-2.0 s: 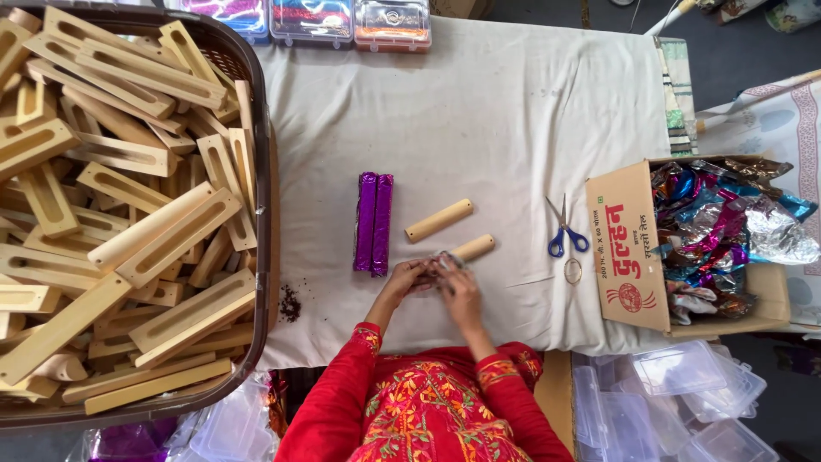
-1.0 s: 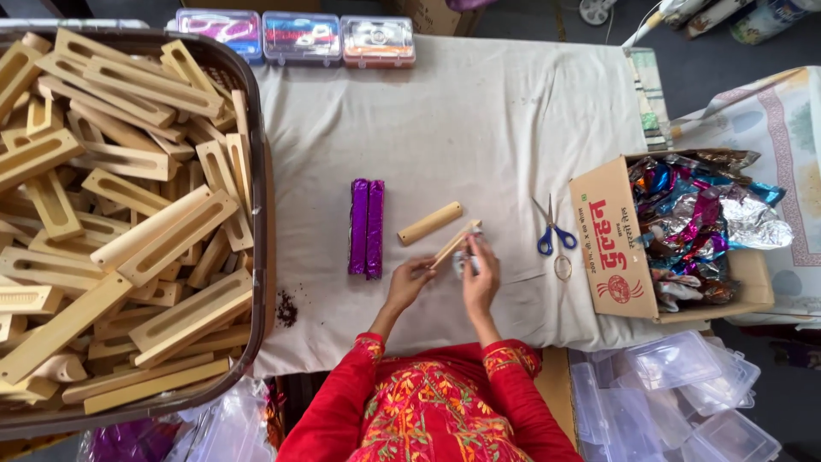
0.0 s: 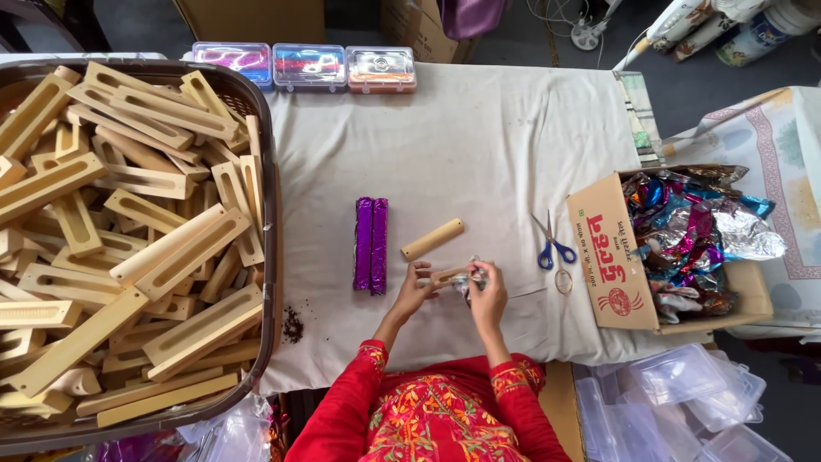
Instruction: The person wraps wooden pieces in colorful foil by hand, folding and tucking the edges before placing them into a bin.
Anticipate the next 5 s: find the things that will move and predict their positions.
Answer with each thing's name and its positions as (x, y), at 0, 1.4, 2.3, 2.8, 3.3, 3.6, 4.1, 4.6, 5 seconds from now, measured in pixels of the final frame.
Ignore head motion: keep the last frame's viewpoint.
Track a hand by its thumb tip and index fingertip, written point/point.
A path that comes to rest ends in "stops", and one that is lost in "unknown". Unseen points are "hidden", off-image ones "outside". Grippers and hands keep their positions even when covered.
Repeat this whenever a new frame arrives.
small patterned cloth rag: (470, 278) (474, 272) (472, 273) (467, 267) (448, 278) (458, 267) (464, 266) (465, 274) (473, 270)
right hand: (467, 273)/(477, 264) (470, 269)/(470, 261) (477, 283)/(466, 256) (458, 275)/(456, 267) (449, 282)/(447, 272) (456, 276)/(453, 260) (464, 279)/(459, 257) (465, 276)/(463, 266) (472, 269)/(469, 263)

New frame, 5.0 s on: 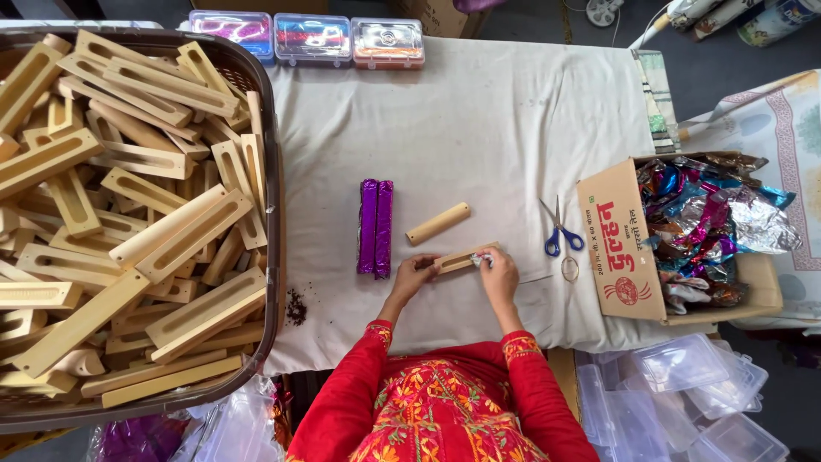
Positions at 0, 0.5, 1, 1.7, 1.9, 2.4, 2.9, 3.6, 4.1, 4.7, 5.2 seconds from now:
small patterned cloth rag: (481, 261) (487, 256) (496, 252) (448, 267) (490, 259) (489, 261) (493, 251) (450, 271) (452, 266) (486, 265) (466, 257)
right hand: (481, 259)/(478, 253) (489, 259)/(489, 246) (491, 270)/(486, 247) (463, 280)/(451, 262) (488, 268)/(486, 255) (488, 266)/(487, 254) (494, 262)/(487, 243) (452, 281)/(452, 263) (453, 282)/(444, 265) (485, 273)/(489, 247) (451, 272)/(454, 255)

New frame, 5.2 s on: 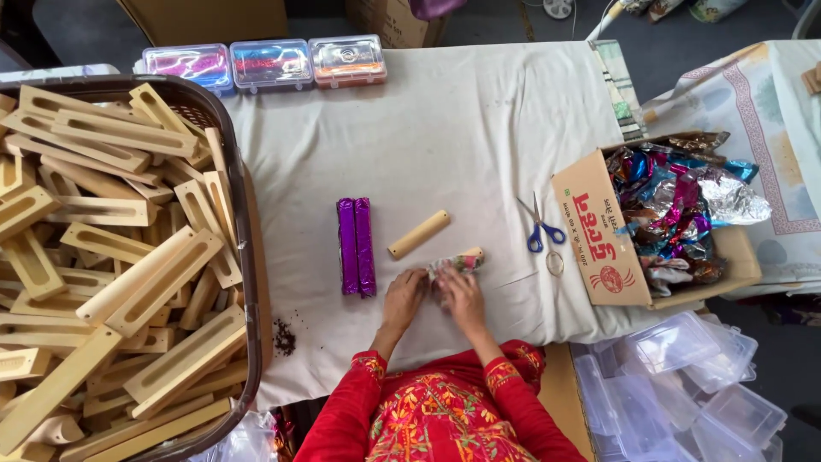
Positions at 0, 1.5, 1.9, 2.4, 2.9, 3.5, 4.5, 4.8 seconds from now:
small patterned cloth rag: (452, 267) (454, 269) (486, 257) (456, 269) (456, 280) (448, 278) (440, 282) (480, 257)
right hand: (439, 284)/(439, 266) (446, 285)/(439, 269) (477, 272)/(471, 251) (452, 286)/(449, 264) (446, 293)/(443, 278) (448, 289)/(441, 274) (445, 297)/(431, 275) (476, 275)/(469, 249)

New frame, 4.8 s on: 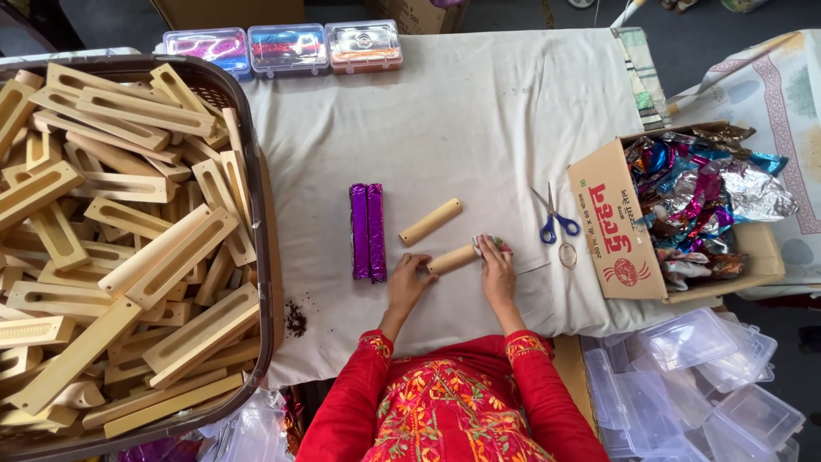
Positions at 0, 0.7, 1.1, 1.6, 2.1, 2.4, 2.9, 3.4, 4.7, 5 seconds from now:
slotted wooden piece: (458, 258) (458, 260) (459, 258) (475, 243) (482, 225) stops
slotted wooden piece: (431, 221) (431, 221) (431, 221) (431, 221) (426, 229) (435, 236) (460, 264) stops
small patterned cloth rag: (489, 245) (489, 252) (490, 251) (518, 259) (514, 257) (514, 259) (494, 258) (480, 267) (479, 255) (471, 268)
left hand: (436, 278)/(429, 259) (436, 280)/(430, 260) (434, 279)/(430, 259) (453, 259)/(450, 242) (410, 242)/(400, 212) (423, 253)/(414, 238) (442, 274)/(447, 264) (440, 271)/(446, 267) (429, 268)/(437, 263) (432, 268)/(440, 263)
right hand: (484, 263)/(478, 236) (482, 266)/(472, 248) (488, 267)/(480, 242) (517, 271)/(519, 250) (514, 270)/(518, 249) (515, 271)/(520, 250) (490, 267)/(490, 254) (474, 267)/(474, 262) (477, 273)/(465, 254) (461, 279)/(457, 268)

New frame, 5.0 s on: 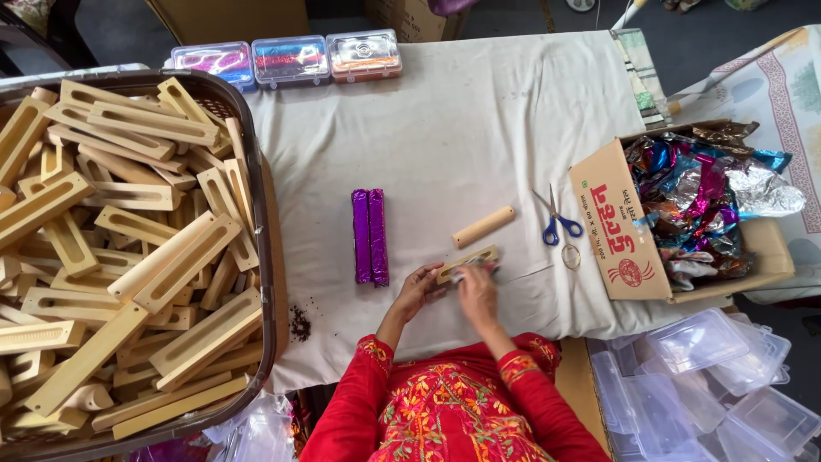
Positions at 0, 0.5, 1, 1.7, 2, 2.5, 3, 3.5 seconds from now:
slotted wooden piece: (467, 264) (469, 264) (468, 264) (482, 243) (480, 243) (460, 252) (461, 260) (464, 260)
small patterned cloth rag: (472, 268) (480, 264) (484, 262) (479, 252) (477, 255) (468, 261) (487, 246) (486, 252)
right hand: (463, 280)/(459, 269) (470, 276)/(465, 265) (481, 269)/(474, 256) (478, 266)/(472, 246) (475, 261)/(472, 244) (468, 276)/(456, 262) (481, 259)/(477, 235) (483, 266)/(476, 258)

